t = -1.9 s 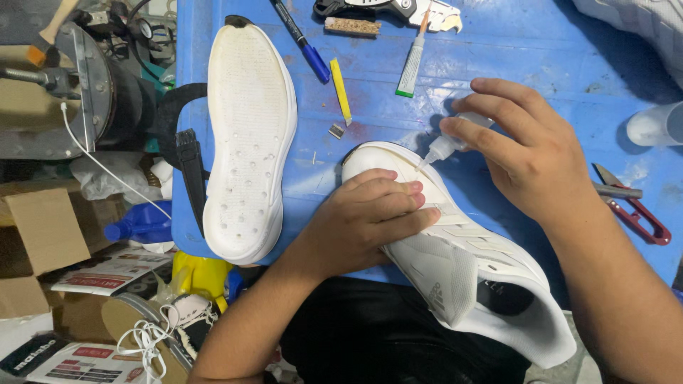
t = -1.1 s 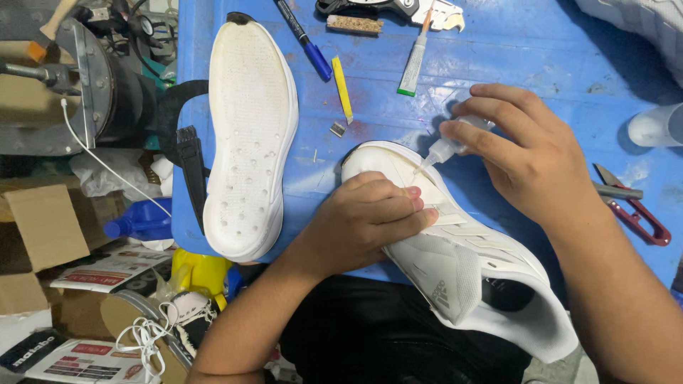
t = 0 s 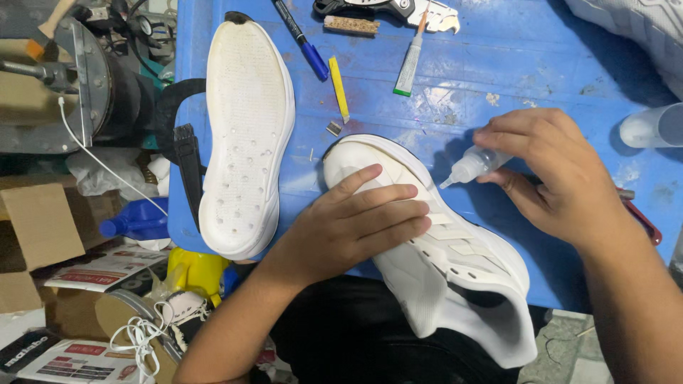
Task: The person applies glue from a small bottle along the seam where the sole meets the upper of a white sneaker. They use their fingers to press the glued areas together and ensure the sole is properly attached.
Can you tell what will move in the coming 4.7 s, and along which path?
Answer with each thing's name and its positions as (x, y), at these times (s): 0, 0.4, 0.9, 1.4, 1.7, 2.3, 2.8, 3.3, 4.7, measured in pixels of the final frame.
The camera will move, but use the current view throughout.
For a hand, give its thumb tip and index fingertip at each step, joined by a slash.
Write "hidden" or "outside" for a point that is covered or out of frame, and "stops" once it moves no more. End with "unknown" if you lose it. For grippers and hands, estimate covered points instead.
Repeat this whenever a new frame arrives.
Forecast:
white sneaker without laces: (435, 247) (430, 247) (430, 248) (430, 244) (431, 243) (431, 238) (422, 227) (428, 222) (423, 216)
small clear glue bottle: (480, 161) (469, 176) (467, 174) (468, 170) (470, 164) (474, 173) (495, 151) (521, 129) (522, 131)
left hand: (400, 235)/(430, 221) (386, 231)/(416, 232) (392, 229)/(417, 232) (388, 223)/(415, 228) (389, 224)/(414, 226) (388, 235)/(426, 222) (437, 243)/(463, 200) (424, 219)/(439, 215) outside
right hand: (478, 180)/(476, 136) (476, 188)/(471, 156) (476, 183)/(465, 155) (477, 176)/(464, 154) (477, 170)/(465, 149) (486, 182)/(475, 156) (490, 178)/(500, 136) (514, 155)/(532, 113) (526, 301)/(506, 202)

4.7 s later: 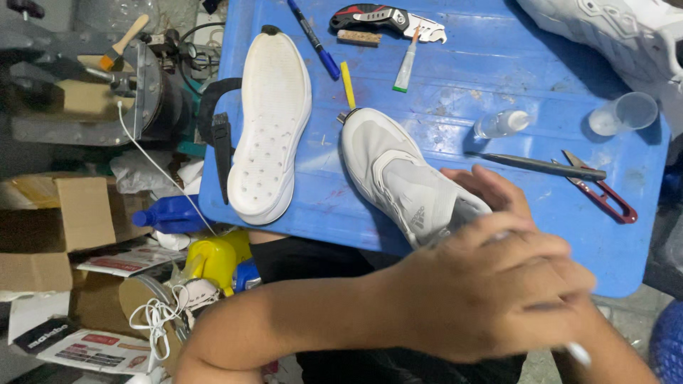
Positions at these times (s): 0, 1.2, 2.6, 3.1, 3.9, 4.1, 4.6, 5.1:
white sneaker without laces: (416, 190) (410, 198) (423, 200) (415, 203) (423, 211) (423, 211) (419, 220) (422, 219)
small clear glue bottle: (499, 125) (499, 125) (517, 148) (493, 185) (499, 134) (494, 153) (473, 167) (474, 165)
left hand: (549, 320)/(561, 299) (184, 272)/(166, 256) (440, 225)/(446, 190) (433, 227)/(430, 209) (421, 217)/(452, 205) (416, 221)/(439, 216) (413, 218)/(425, 208) (416, 216)/(425, 209)
right hand: (490, 221)/(482, 171) (444, 167)/(480, 94) (501, 165)/(510, 130) (461, 201)/(476, 183) (494, 149)/(502, 114) (487, 165)/(496, 126) (471, 189)/(468, 148) (477, 178)/(474, 142)

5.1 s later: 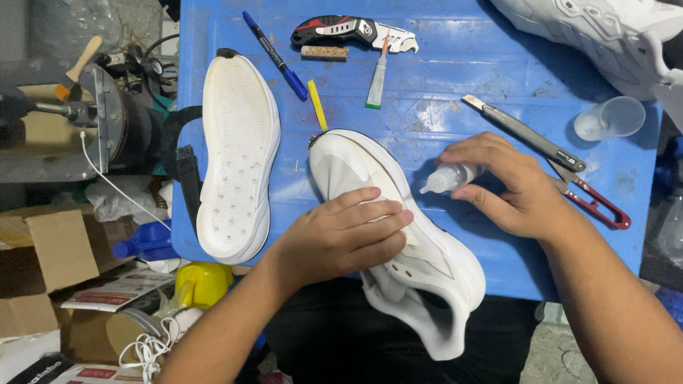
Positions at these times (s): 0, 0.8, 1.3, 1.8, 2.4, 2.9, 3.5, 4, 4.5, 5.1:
white sneaker without laces: (399, 239) (414, 225) (414, 228) (413, 228) (413, 229) (403, 230) (420, 235) (420, 235) (422, 230) (433, 234)
small clear glue bottle: (452, 176) (451, 170) (454, 172) (452, 170) (445, 165) (457, 157) (448, 173) (450, 173) (448, 172) (453, 165)
left hand: (387, 245)/(396, 238) (399, 230)/(410, 221) (400, 233)/(407, 227) (399, 234)/(402, 229) (399, 233)/(406, 229) (369, 250)/(393, 202) (380, 224)/(397, 218) (381, 225)/(395, 221) (388, 244)/(399, 212) (420, 241)/(430, 219)
right hand: (453, 197)/(447, 159) (460, 183)/(448, 152) (464, 181)/(450, 154) (463, 178)/(447, 153) (456, 173)/(443, 145) (457, 175)/(458, 139) (458, 185)/(442, 157) (459, 182)/(443, 157) (461, 179)/(447, 153) (460, 180)/(451, 149)

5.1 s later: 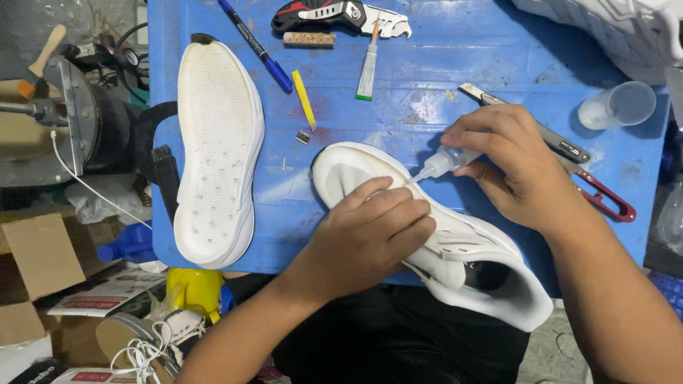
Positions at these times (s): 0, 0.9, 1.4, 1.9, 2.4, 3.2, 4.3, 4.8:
white sneaker without laces: (431, 231) (417, 232) (417, 233) (414, 238) (417, 233) (373, 200) (363, 172) (370, 158)
small clear glue bottle: (450, 159) (441, 169) (448, 172) (457, 180) (476, 165) (469, 202) (438, 212) (446, 203)
left hand: (418, 242)/(427, 218) (403, 237)/(407, 234) (404, 238)/(406, 236) (403, 238)/(407, 239) (433, 280)/(460, 223) (330, 261)/(374, 235) (359, 207)/(328, 170) (375, 185)/(349, 165)
right hand: (458, 173)/(448, 142) (452, 178)/(436, 152) (457, 173)/(438, 157) (465, 182)/(449, 163) (487, 182)/(472, 149) (462, 227)/(454, 185) (431, 230)/(427, 194) (436, 221)/(437, 185)

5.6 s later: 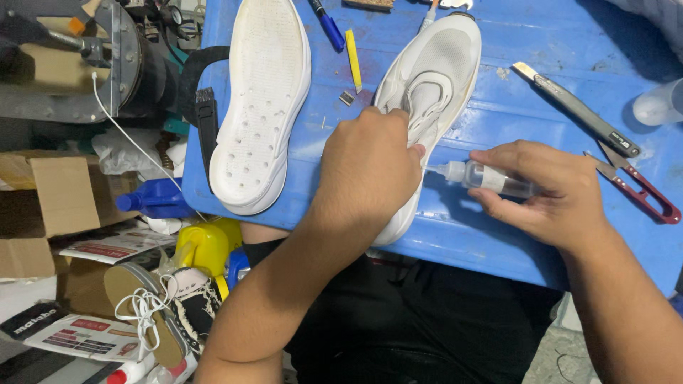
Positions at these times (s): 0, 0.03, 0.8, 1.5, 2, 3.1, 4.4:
small clear glue bottle: (487, 178) (486, 178) (492, 173) (495, 169) (496, 172) (502, 187) (481, 203)
left hand: (421, 150)/(398, 137) (421, 150)/(398, 137) (426, 148)/(392, 135) (424, 145)/(403, 144) (408, 152)/(402, 147) (438, 184)/(364, 126) (391, 175)/(370, 131)
right hand: (474, 192)/(478, 153) (473, 192)/(478, 153) (477, 187)/(484, 151) (481, 182)/(487, 146) (479, 184)/(487, 148) (491, 209)/(491, 174) (472, 217)/(467, 183)

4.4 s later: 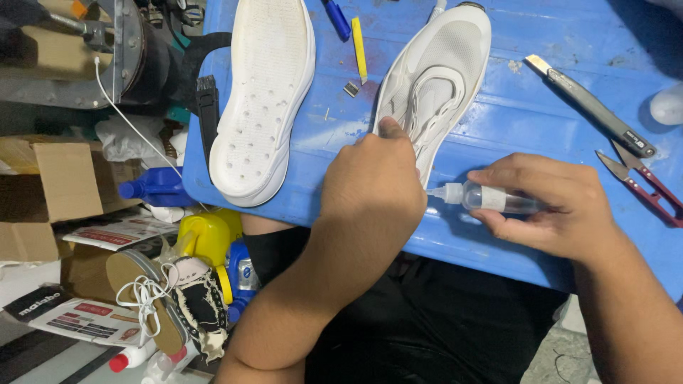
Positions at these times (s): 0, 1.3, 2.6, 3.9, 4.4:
small clear glue bottle: (489, 198) (502, 189) (488, 199) (492, 207) (489, 211)
left hand: (397, 167)/(376, 121) (446, 161)/(372, 92) (412, 177)/(389, 178) (427, 209)/(387, 202) (428, 186)/(395, 206)
right hand: (479, 213)/(475, 177) (496, 214)/(494, 176) (480, 214)/(479, 183) (487, 225)/(479, 189) (483, 227)/(475, 191)

